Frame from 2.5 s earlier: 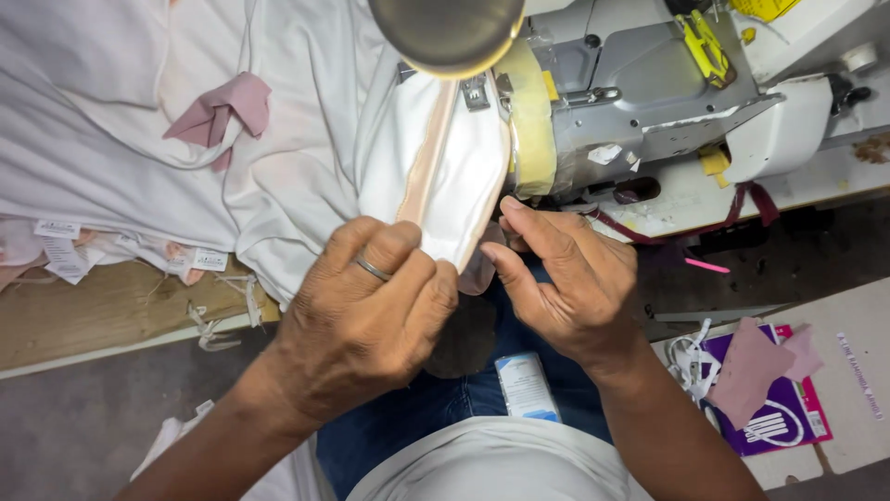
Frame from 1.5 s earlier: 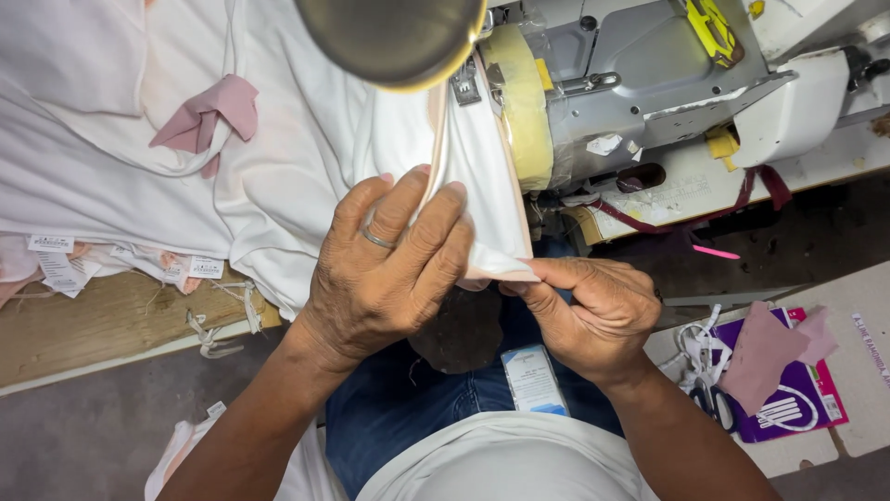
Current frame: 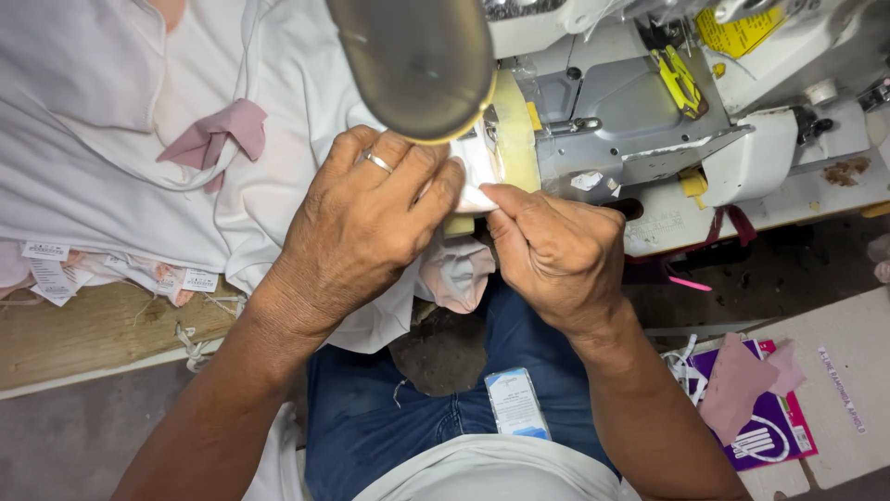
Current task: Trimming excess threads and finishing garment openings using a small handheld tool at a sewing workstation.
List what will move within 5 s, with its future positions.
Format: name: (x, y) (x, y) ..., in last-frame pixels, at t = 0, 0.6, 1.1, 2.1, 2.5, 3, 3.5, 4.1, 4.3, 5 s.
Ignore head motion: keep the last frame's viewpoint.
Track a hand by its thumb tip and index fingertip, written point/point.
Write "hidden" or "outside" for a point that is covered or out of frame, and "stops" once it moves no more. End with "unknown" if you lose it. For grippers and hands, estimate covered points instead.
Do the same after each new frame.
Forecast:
white shirt with peach trim: (299, 181) (274, 179) (272, 180) (297, 221) (235, 218) (226, 216) (206, 219) (246, 237) (231, 239) (198, 251)
left hand: (443, 170)/(450, 167) (428, 161)/(445, 155) (412, 175)/(444, 147) (208, 272)/(197, 247) outside (399, 291)/(404, 278) (348, 308)/(374, 288) (395, 348)/(416, 327) (395, 347)/(410, 341) (387, 273)/(405, 269)
right hand: (501, 199)/(486, 190) (493, 179)/(483, 170) (494, 326)/(495, 298) (503, 332)/(509, 320) (502, 312)/(506, 288) (501, 266)/(499, 256) (407, 345)/(407, 315) (495, 299)/(479, 310) (444, 365)/(440, 330) (466, 332)/(459, 342)

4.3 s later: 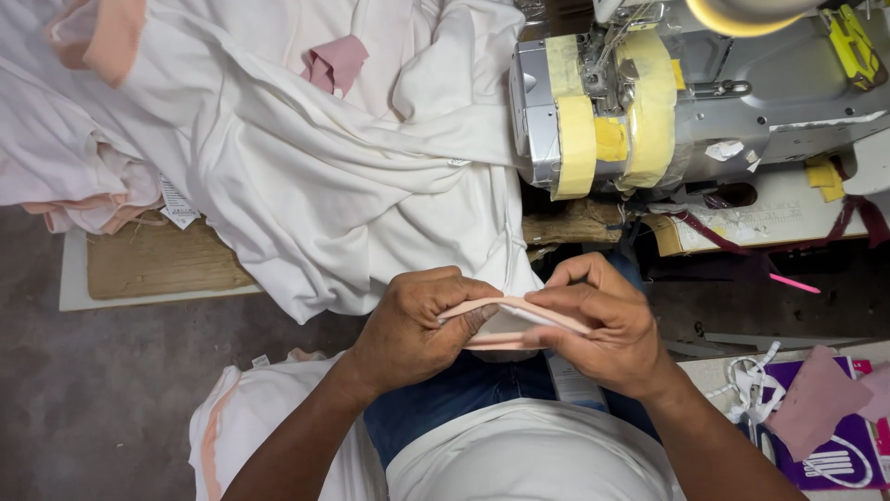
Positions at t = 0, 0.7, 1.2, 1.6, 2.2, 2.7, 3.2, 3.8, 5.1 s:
white shirt with peach trim: (348, 181) (333, 185) (325, 144) (310, 138) (305, 141) (322, 151) (398, 155) (322, 144) (387, 149)
left hand: (492, 302)/(507, 299) (504, 225)/(520, 224) (545, 75)/(543, 51) (534, 60)/(530, 49) (534, 17)/(524, 20) (561, 10)/(540, 9) (597, 201)/(579, 116) (426, 184)/(439, 196) (598, 174)/(574, 184)
right hand: (531, 329)/(530, 294) (570, 296)/(560, 305) (634, 163)/(610, 194) (635, 147)/(619, 197) (640, 157)/(623, 209) (635, 141)/(623, 203) (622, 145)/(630, 210) (634, 174)/(643, 177) (630, 243)/(610, 229)

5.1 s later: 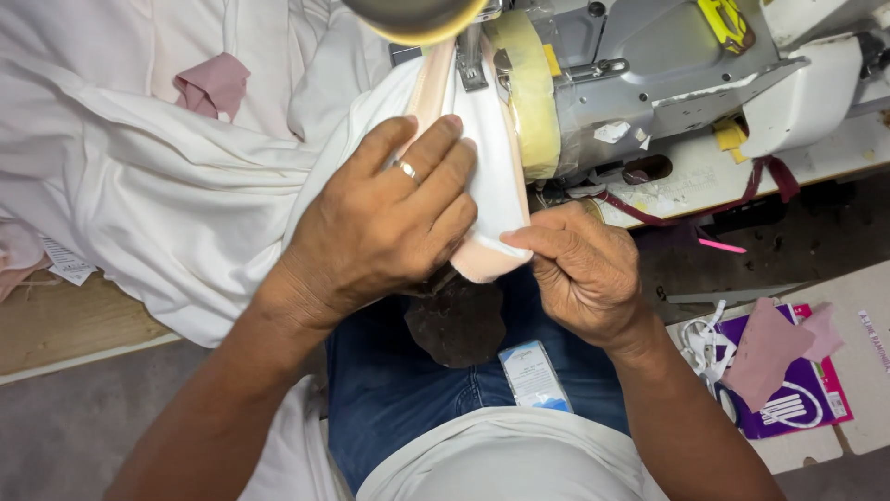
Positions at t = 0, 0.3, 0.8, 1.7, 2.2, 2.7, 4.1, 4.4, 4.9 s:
white shirt with peach trim: (236, 188) (160, 189) (228, 213) (136, 228) (134, 229) (204, 217) (194, 206) (219, 243) (226, 209)
left hand: (466, 185)/(454, 196) (404, 99)/(391, 116) (449, 306)/(430, 309) (358, 248)/(357, 233) (406, 279)/(404, 261) (460, 227)/(458, 227) (420, 253)/(379, 269) (485, 305)/(456, 310) (456, 226)/(440, 248)
right hand: (526, 246)/(508, 233) (514, 180)/(502, 172) (497, 204)/(494, 165) (469, 225)/(488, 239) (473, 217)/(472, 210) (518, 280)/(509, 271) (508, 153)/(502, 136) (510, 245)/(492, 224) (532, 268)/(516, 253)

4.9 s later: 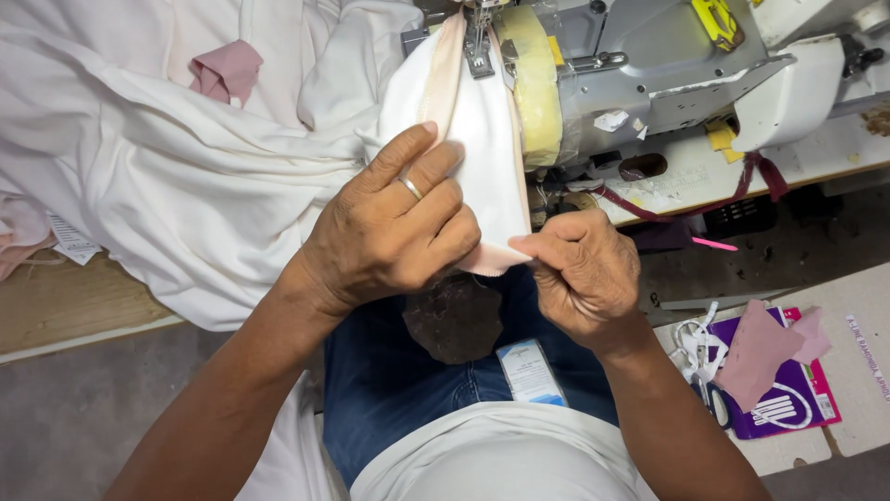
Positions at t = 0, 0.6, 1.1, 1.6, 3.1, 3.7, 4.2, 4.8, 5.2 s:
white shirt with peach trim: (243, 181) (187, 135) (212, 162) (247, 198) (264, 170) (213, 195) (229, 176) (221, 146) (250, 171)
left hand: (463, 202)/(446, 225) (423, 57)/(416, 96) (396, 163)/(384, 195) (494, 237)/(486, 238) (480, 202)/(463, 228) (465, 227)/(468, 208) (486, 200)/(483, 195) (412, 140)/(411, 120) (489, 211)/(495, 197)
right hand: (532, 253)/(516, 238) (515, 144)/(511, 138) (515, 140)/(505, 127) (518, 253)/(504, 239) (503, 178)/(520, 144) (498, 192)/(486, 194) (524, 234)/(527, 220) (514, 132)/(511, 115) (522, 160)/(490, 142)

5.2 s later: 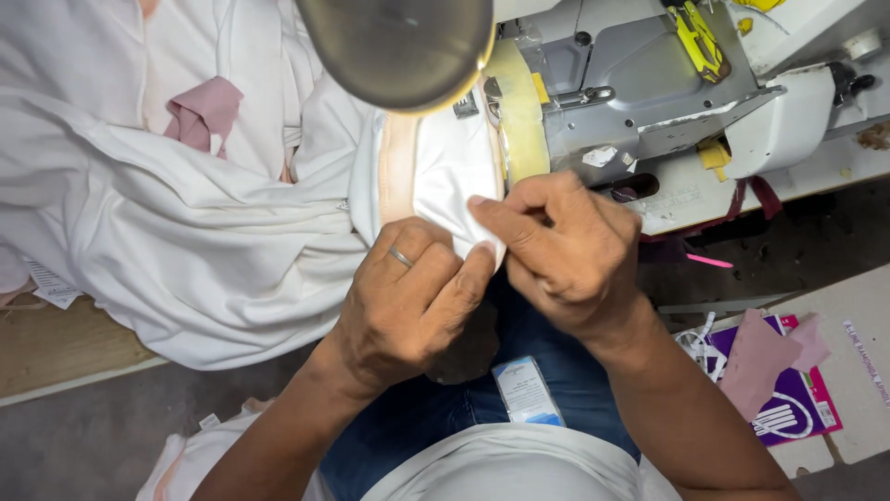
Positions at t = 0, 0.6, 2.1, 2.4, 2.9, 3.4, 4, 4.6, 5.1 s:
white shirt with peach trim: (229, 237) (224, 227) (185, 232) (175, 241) (187, 259) (209, 252) (138, 265) (181, 268) (194, 260)
left hand: (478, 266)/(484, 249) (459, 181)/(466, 152) (372, 122)/(411, 103) (309, 130)/(305, 101) (322, 230)/(323, 191) (421, 364)/(429, 324) (284, 247)/(276, 217) (371, 319)/(303, 310) (394, 302)/(421, 296)
right hand: (511, 205)/(477, 190) (531, 174)/(498, 180) (541, 310)/(541, 295) (538, 307)/(541, 293) (536, 303)/(542, 289) (496, 379)/(479, 327) (486, 298)/(480, 284) (427, 260)/(408, 242) (428, 275)/(420, 252)

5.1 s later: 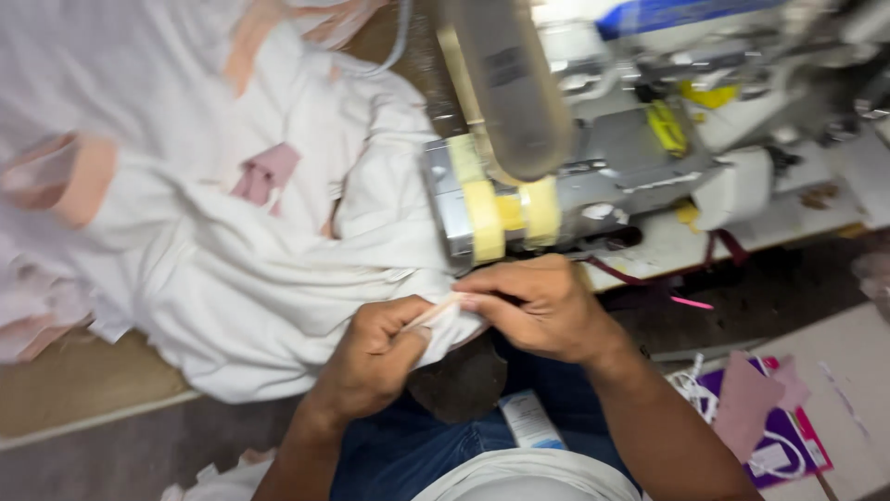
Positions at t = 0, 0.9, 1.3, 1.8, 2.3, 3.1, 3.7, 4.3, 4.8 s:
yellow thread snips: (663, 125) (564, 256) (519, 316) (491, 302) (489, 303) (476, 307) (483, 302) (496, 309) (487, 306)
left hand: (430, 326)/(453, 322) (434, 303)/(426, 346) (440, 300)/(439, 340) (445, 300)/(449, 336) (447, 301)/(461, 325) (446, 296)/(459, 325) (452, 300)/(469, 320) (445, 298)/(463, 323) (451, 305)/(467, 326)
right hand: (465, 300)/(458, 282) (649, 93)/(657, 105) (508, 322)/(516, 287) (479, 308)/(486, 284) (474, 309)/(477, 284) (464, 306)/(463, 292) (475, 300)/(472, 289) stops

